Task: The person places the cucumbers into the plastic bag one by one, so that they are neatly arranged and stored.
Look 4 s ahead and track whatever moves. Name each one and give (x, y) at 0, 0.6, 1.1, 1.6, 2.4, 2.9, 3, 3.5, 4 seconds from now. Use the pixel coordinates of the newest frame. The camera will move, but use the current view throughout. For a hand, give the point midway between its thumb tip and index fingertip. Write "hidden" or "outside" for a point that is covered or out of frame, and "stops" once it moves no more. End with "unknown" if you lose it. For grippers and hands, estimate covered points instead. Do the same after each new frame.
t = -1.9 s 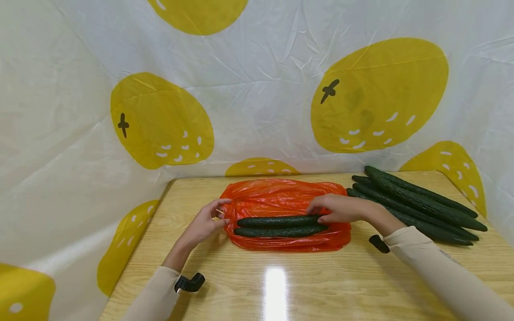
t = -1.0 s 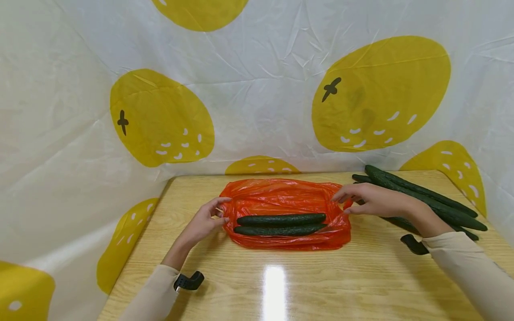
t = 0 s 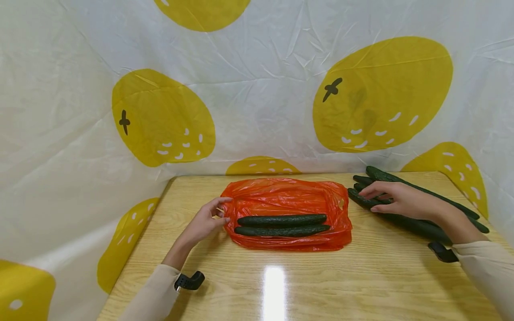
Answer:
dark green cucumber: (426, 203) (426, 203) (426, 203) (426, 203) (426, 203) (423, 202) (423, 202) (419, 204) (409, 205)
right hand: (371, 204) (389, 196) (399, 194) (406, 195) (405, 194) (406, 197) (408, 198) (407, 200) (401, 200)

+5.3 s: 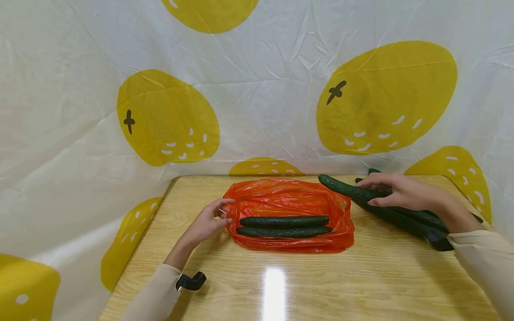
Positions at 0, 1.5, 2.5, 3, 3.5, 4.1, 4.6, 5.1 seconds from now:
dark green cucumber: (371, 198) (328, 187) (297, 179) (292, 191) (291, 198) (290, 206) stops
right hand: (369, 196) (326, 184) (303, 180) (295, 192) (291, 198) (286, 206) stops

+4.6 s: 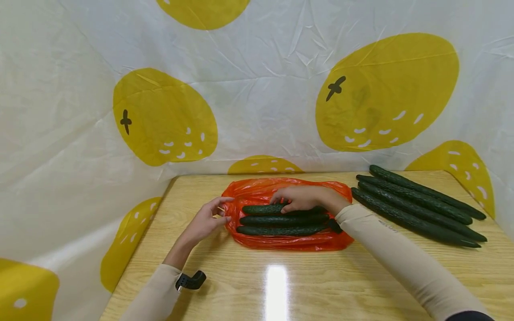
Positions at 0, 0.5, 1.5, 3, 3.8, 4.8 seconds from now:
right hand: (280, 209) (284, 210) (299, 206) (343, 199) (374, 190) (402, 182)

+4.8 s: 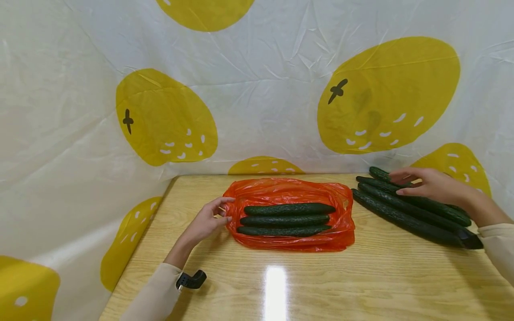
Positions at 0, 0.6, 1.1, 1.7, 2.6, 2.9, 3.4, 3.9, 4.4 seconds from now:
right hand: (402, 185) (412, 184) (419, 185) (423, 186) (426, 188) (426, 187) (425, 186) (427, 190) (430, 191)

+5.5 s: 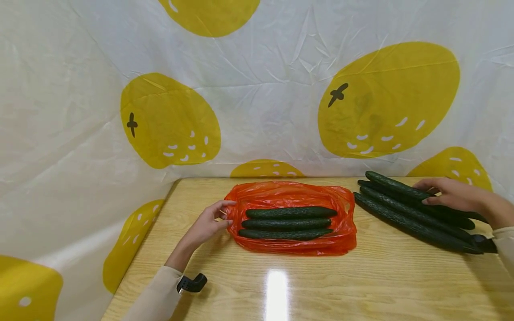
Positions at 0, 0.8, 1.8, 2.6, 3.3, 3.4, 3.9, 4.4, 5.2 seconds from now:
dark green cucumber: (421, 195) (398, 193) (369, 193) (344, 193) (329, 193) (327, 193) (318, 194) (310, 195) (297, 198)
right hand: (423, 195) (406, 192) (379, 194) (354, 194) (339, 193) (337, 193) (327, 195) (319, 197) (304, 199)

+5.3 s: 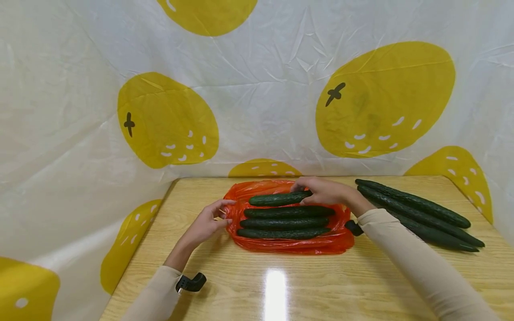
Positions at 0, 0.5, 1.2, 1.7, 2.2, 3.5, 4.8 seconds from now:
right hand: (301, 199) (294, 202) (290, 201) (293, 203) (302, 203) (341, 204) (384, 195)

